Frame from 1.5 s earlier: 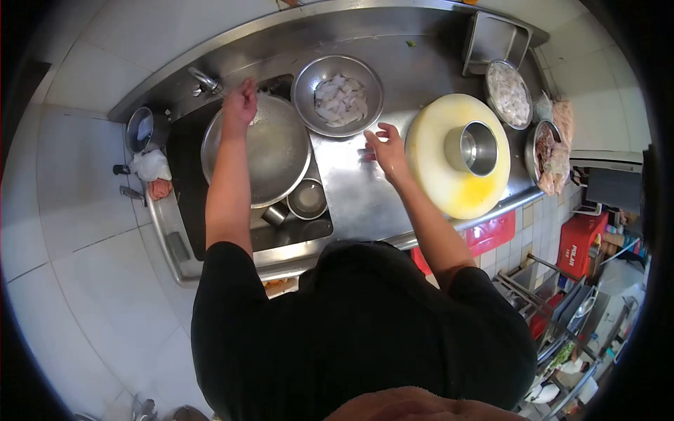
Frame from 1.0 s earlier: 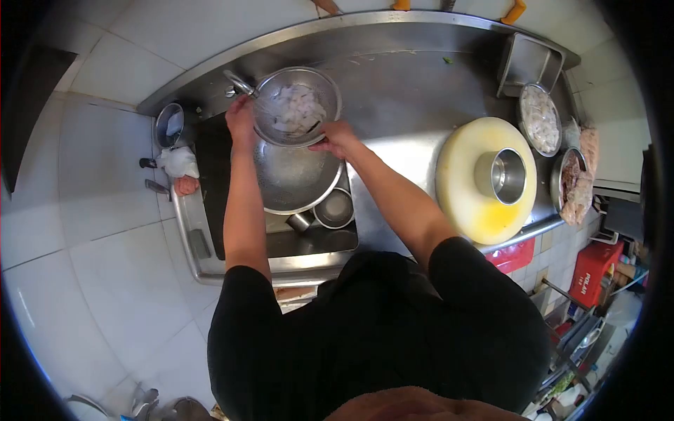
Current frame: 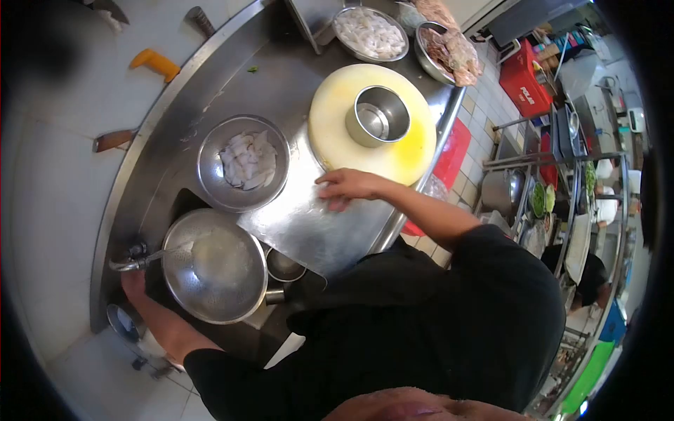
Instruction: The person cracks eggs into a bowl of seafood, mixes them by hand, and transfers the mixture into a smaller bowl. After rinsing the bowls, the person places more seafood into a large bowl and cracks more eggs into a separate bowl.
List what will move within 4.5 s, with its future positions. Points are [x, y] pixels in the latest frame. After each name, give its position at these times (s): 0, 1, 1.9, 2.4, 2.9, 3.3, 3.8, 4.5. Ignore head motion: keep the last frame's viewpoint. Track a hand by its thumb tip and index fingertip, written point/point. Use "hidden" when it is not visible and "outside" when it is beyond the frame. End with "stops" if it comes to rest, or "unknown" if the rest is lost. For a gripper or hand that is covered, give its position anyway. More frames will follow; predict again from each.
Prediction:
small cylindrical steel pot: [378, 116] [378, 116] [344, 173] [320, 222] [327, 218] [334, 214] stops
steel colander full of white seafood: [370, 35] [370, 35] [368, 33] [398, 68] [385, 120] [390, 120] stops
handful of white seafood pieces: hidden hidden hidden hidden hidden hidden [413, 92] [340, 190]
left hand: [123, 264]/[123, 259] [332, 210]/[329, 200] [328, 194]/[318, 179] [309, 245]/[293, 233] [318, 237]/[304, 231] [321, 243]/[297, 238] [317, 255]/[297, 248] [328, 239]/[297, 232]
right hand: [321, 191]/[320, 187] [394, 60]/[395, 56] [387, 50]/[384, 49] [427, 98]/[424, 98] [434, 139]/[434, 130] [388, 151]/[375, 125] [423, 100]/[421, 85] [350, 200]/[338, 187]

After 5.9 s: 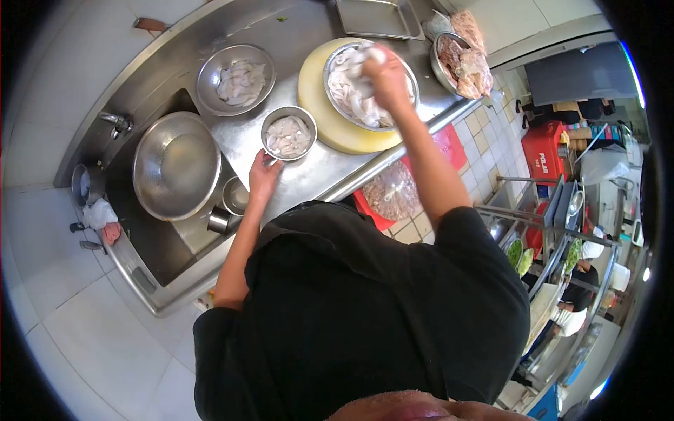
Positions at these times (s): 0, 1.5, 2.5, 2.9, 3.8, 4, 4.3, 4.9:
handful of white seafood pieces: [365, 63] [288, 136] hidden hidden hidden hidden hidden hidden
handful of white seafood pieces: hidden [397, 60] [288, 136] [288, 136] [288, 136] [288, 136] hidden hidden
handful of white seafood pieces: hidden hidden hidden [373, 101] [406, 78] [389, 78] [278, 134] [287, 135]
left hand: [279, 161]/[269, 148] [279, 165]/[271, 154] [280, 171]/[276, 162] [280, 173]/[274, 165] [268, 183]/[266, 175] [269, 179]/[267, 172] [272, 170]/[269, 163] [269, 177]/[266, 169]
right hand: [362, 64]/[358, 54] [396, 58]/[396, 49] [385, 81]/[383, 72] [381, 108]/[381, 92] [408, 70]/[410, 67] [385, 64]/[390, 57] [289, 141]/[283, 134] [375, 114]/[379, 90]

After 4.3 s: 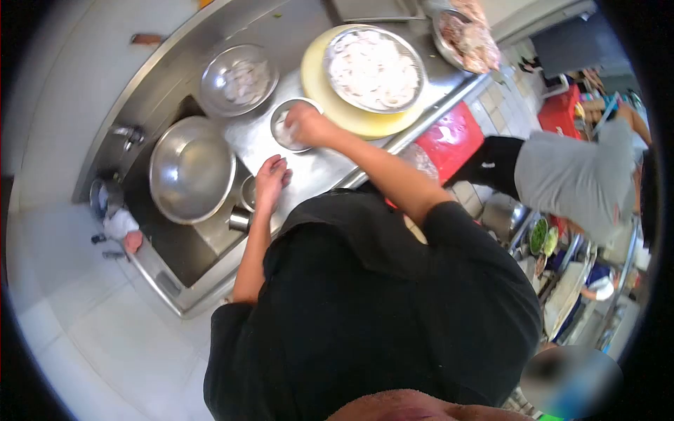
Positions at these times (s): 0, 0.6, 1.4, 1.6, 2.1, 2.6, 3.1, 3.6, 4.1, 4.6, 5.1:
handful of white seafood pieces: hidden hidden [397, 41] [315, 99] [296, 127] [296, 127] [296, 127] [296, 127] hidden hidden hidden
handful of white seafood pieces: hidden hidden hidden hidden hidden [410, 64] [393, 75] [393, 55] [288, 130] [303, 118] [303, 118]
left hand: [284, 163]/[280, 157] [282, 171]/[279, 163] [284, 177]/[281, 169] [285, 172]/[282, 164] [271, 186]/[269, 179] [266, 191]/[263, 183] [261, 201]/[258, 193] [258, 198]/[255, 189] [297, 150]/[271, 132] [328, 106]/[325, 95] [320, 85]/[315, 82]
right hand: [298, 133]/[290, 126] [381, 97]/[382, 71] [398, 32]/[398, 28] [309, 95]/[309, 87] [391, 88]/[383, 76] [410, 63]/[408, 61] [395, 80]/[390, 68] [399, 49]/[396, 41] [302, 130]/[295, 120] [393, 84]/[391, 79] [383, 60]/[379, 52]

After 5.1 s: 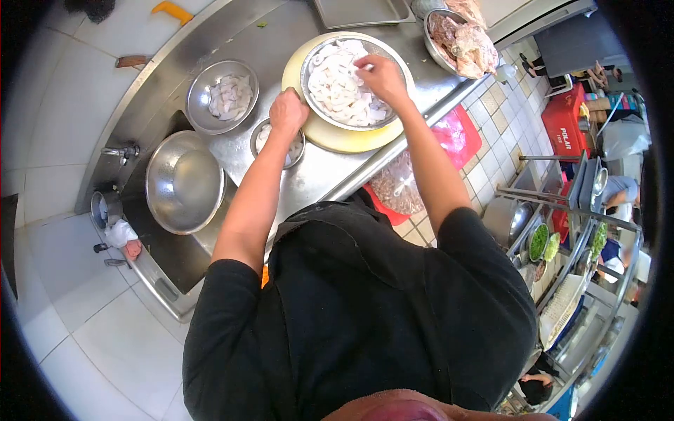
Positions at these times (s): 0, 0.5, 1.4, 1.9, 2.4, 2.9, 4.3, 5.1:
handful of white seafood pieces: hidden [391, 70] [384, 76] [392, 69] [387, 78] [390, 88] [385, 81] [391, 63]
left hand: [298, 101]/[294, 98] [286, 103]/[284, 102] [257, 181]/[255, 174] [255, 191]/[253, 185] [262, 180]/[260, 173] [262, 160]/[259, 163] [269, 162]/[266, 169] [268, 163]/[272, 167]
right hand: [361, 73]/[358, 64] [393, 80]/[392, 69] [379, 79]/[382, 74] [400, 69]/[397, 65] [392, 74]/[396, 69] [386, 85]/[395, 88] [388, 85]/[384, 76] [395, 62]/[390, 61]

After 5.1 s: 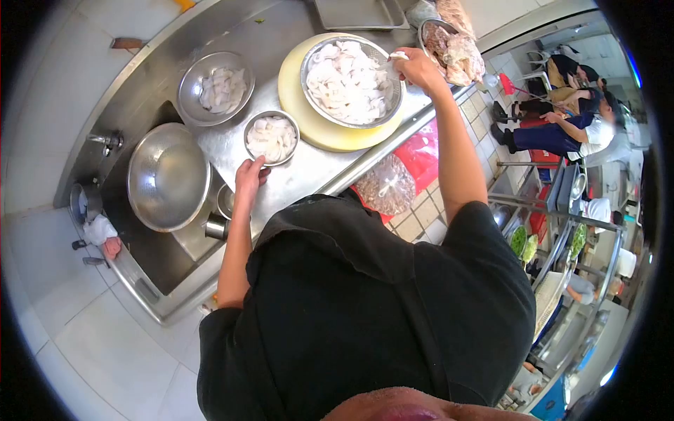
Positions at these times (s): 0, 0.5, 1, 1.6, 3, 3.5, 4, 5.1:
small cylindrical steel pot: [272, 138] [272, 138] [271, 138] [270, 174] [502, 313] [554, 344] [559, 330] hidden
handful of white seafood pieces: [393, 65] [270, 137] [271, 138] [270, 174] [502, 312] [554, 347] [560, 331] hidden
left hand: [261, 157]/[263, 162] [258, 159]/[261, 167] [258, 154]/[257, 160] [253, 190]/[251, 192] [502, 293]/[497, 294] [493, 242]/[489, 241] [466, 234]/[461, 228] [454, 242]/[451, 241]
right hand: [397, 65]/[392, 63] [279, 127]/[271, 113] [407, 86]/[407, 77] [382, 87]/[383, 84] [485, 327]/[489, 328] [545, 352]/[543, 357] [556, 331]/[553, 335] [545, 319]/[545, 317]

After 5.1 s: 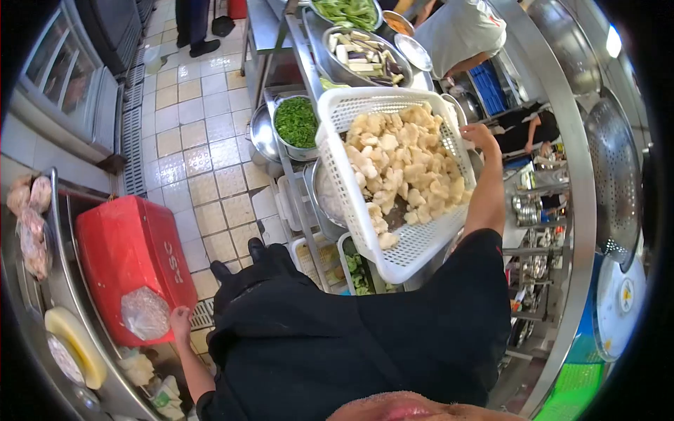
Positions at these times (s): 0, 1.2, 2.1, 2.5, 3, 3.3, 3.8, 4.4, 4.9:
perforated steel strainer bowl: [87, 398] [87, 398] [87, 398] [87, 398] [87, 398] [89, 396] [98, 420] hidden hidden
left hand: [187, 308]/[188, 308] [206, 396]/[211, 396] outside/[131, 420] [128, 414]/[126, 410] [100, 406]/[102, 400] [100, 399]/[98, 394] outside unknown
right hand: [462, 135]/[461, 130] [165, 261]/[163, 247] [89, 385]/[89, 374] [85, 380]/[90, 377] [84, 378]/[86, 376] stops

